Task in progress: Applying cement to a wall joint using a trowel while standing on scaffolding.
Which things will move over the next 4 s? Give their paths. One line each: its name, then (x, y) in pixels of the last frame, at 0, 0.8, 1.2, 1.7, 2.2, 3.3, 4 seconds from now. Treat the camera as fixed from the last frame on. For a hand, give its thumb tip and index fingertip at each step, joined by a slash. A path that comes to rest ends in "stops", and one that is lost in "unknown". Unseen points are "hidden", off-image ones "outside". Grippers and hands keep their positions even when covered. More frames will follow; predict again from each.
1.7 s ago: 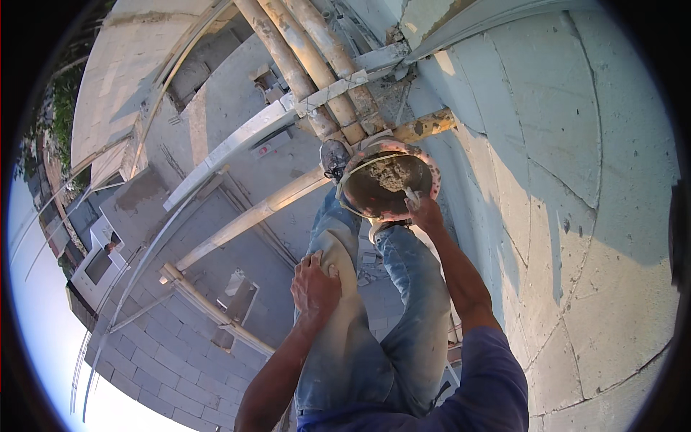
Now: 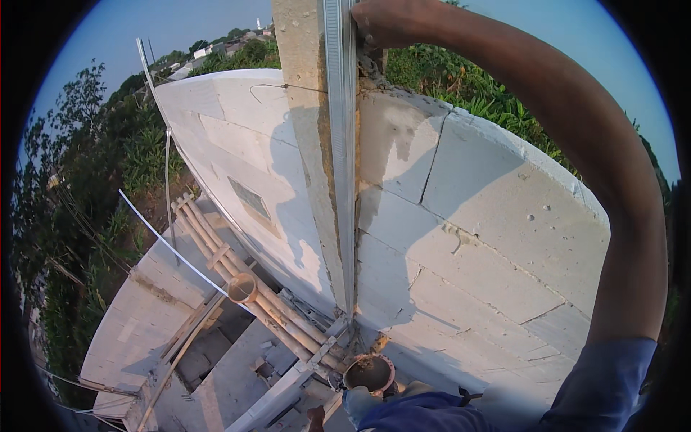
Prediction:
steel masonry trowel: (368, 49) (380, 60) (347, 46) (328, 39) (346, 69) hidden (437, 360)
pink bucket of mortar: (369, 376) (369, 376) (369, 376) (369, 376) (369, 376) (369, 376) (383, 367)
left hand: (336, 399)/(334, 398) (332, 408)/(336, 406) (338, 409)/(339, 406) (331, 397)/(332, 395) (339, 401)/(341, 400) (367, 388)/(361, 394) (384, 385)/(379, 389)
right hand: (504, 37)/(503, 34) (447, 70)/(448, 49) (424, 56)/(408, 31) (379, 37)/(388, 28) (380, 59)/(396, 48) unknown

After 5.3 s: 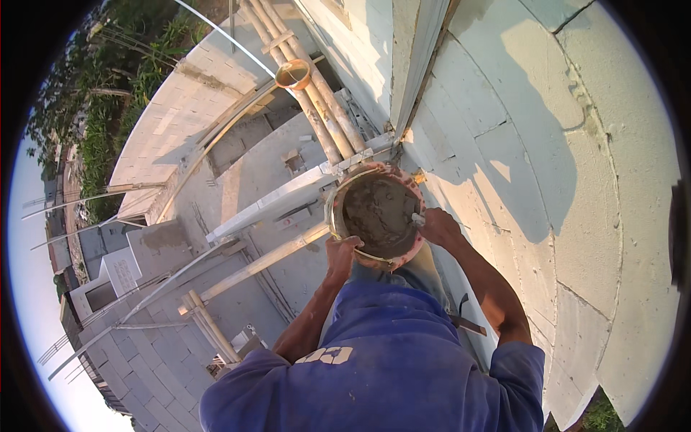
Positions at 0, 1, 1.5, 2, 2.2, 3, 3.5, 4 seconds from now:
steel masonry trowel: (401, 214) hidden hidden hidden (457, 183) (416, 191) (628, 75) hidden
pink bucket of mortar: (377, 215) (386, 180) (387, 179) (395, 184) (390, 188) (393, 189) (390, 184) (398, 179)
left hand: (356, 241)/(359, 238) (358, 201)/(360, 201) (360, 200)/(359, 199) (365, 207)/(360, 212) (362, 210)/(359, 215) (362, 217)/(367, 212) (362, 206)/(364, 208) (371, 200)/(367, 202)

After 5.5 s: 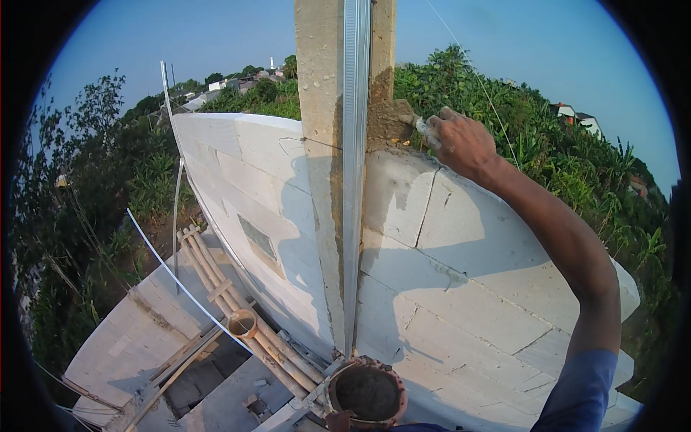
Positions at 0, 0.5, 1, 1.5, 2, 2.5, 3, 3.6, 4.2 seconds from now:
steel masonry trowel: (402, 121) (409, 123) (413, 112) (415, 132) (413, 112) (407, 364) (369, 403) (395, 367) (442, 100)
left hand: (346, 413)/(352, 412) (346, 411)/(351, 411) (356, 414)/(350, 415) (349, 415)/(345, 421) (350, 419)/(347, 426) (354, 423)/(354, 430) (356, 430)/outside (352, 426)/(354, 424) (350, 413)/(353, 412)
right hand: (438, 138)/(438, 126) (445, 137)/(445, 132) (439, 100)/(458, 97) (460, 138)/(457, 128) (453, 121)/(454, 109) (437, 368)/(440, 360) (381, 407)/(385, 401) (427, 372)/(429, 364) (491, 87)/(510, 95)

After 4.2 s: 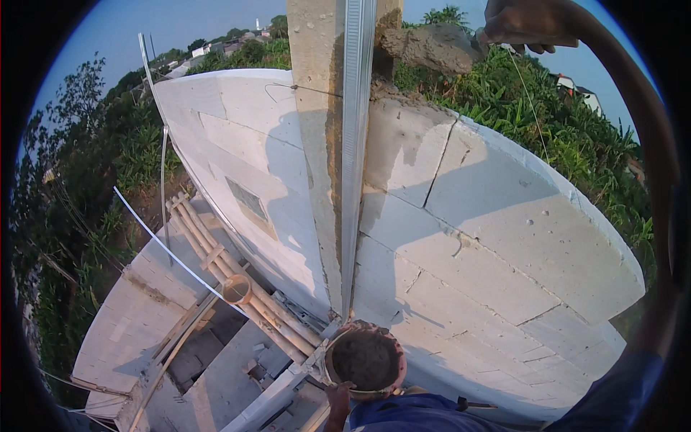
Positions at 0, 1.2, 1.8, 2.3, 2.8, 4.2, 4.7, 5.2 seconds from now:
steel masonry trowel: (448, 48) (382, 365) (376, 371) (459, 249) (358, 56) (408, 56) (401, 53) (421, 291)
pink bucket of mortar: (364, 360) (369, 374) (360, 369) (354, 369) (355, 362) (361, 362) (357, 362) (361, 370)
left hand: (350, 384)/(353, 383) (364, 398)/(361, 403) (353, 397)/(355, 398) (345, 398)/(346, 398) (344, 390)/(346, 393) (351, 388)/(350, 392) (343, 390)/(351, 390) (355, 398)/(355, 404)
right hand: (506, 38)/(527, 50) (398, 368)/(396, 363) (399, 374)/(404, 368) (506, 251)/(524, 253) (378, 36)/(387, 40) (461, 75)/(446, 53) (446, 69)/(435, 50) (462, 302)/(461, 284)

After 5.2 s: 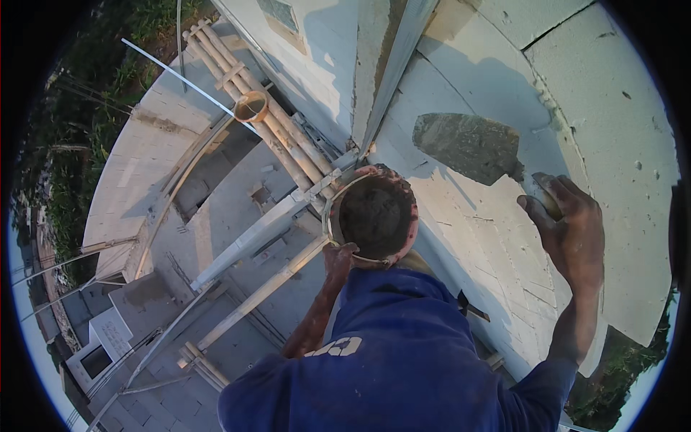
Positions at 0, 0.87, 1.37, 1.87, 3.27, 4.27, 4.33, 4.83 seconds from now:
steel masonry trowel: (491, 158) (384, 226) (565, 151) hidden (532, 118) (379, 235) (380, 233) (519, 169)
pink bucket of mortar: (373, 216) (371, 219) (369, 210) (349, 209) (374, 218) (374, 226) (372, 223) (370, 213)
left hand: (355, 247)/(352, 254) (356, 256)/(354, 255) (344, 246)/(347, 240) (347, 237)/(349, 234) (358, 246)/(354, 254) (356, 260)/(356, 259) (354, 257)/(355, 257) (349, 243)/(355, 242)
right hand: (532, 203)/(539, 181) (406, 238)/(413, 232) (609, 195)/(607, 206) unknown

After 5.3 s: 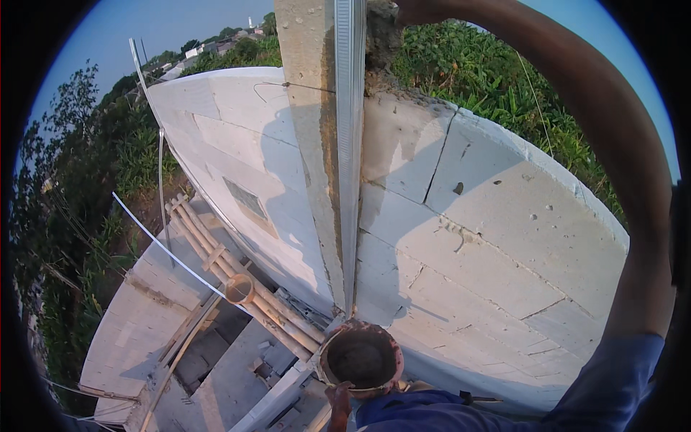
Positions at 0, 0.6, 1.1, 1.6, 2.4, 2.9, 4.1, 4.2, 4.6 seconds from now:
steel masonry trowel: (381, 32) (444, 46) (435, 52) (423, 257) (392, 378) (392, 373) (401, 34) (404, 24) (469, 59)
pink bucket of mortar: (361, 360) (372, 356) (371, 353) (371, 348) (387, 377) (378, 367) (370, 352) stops
left hand: (353, 382)/(355, 381) (355, 384)/(359, 384) (357, 377)/(357, 383) (357, 375)/(355, 383) (382, 403)/(379, 405) (365, 395)/(370, 394) (359, 376)/(354, 384) stops
right hand: outside (485, 62)/(490, 52) (486, 68)/(485, 65) unknown

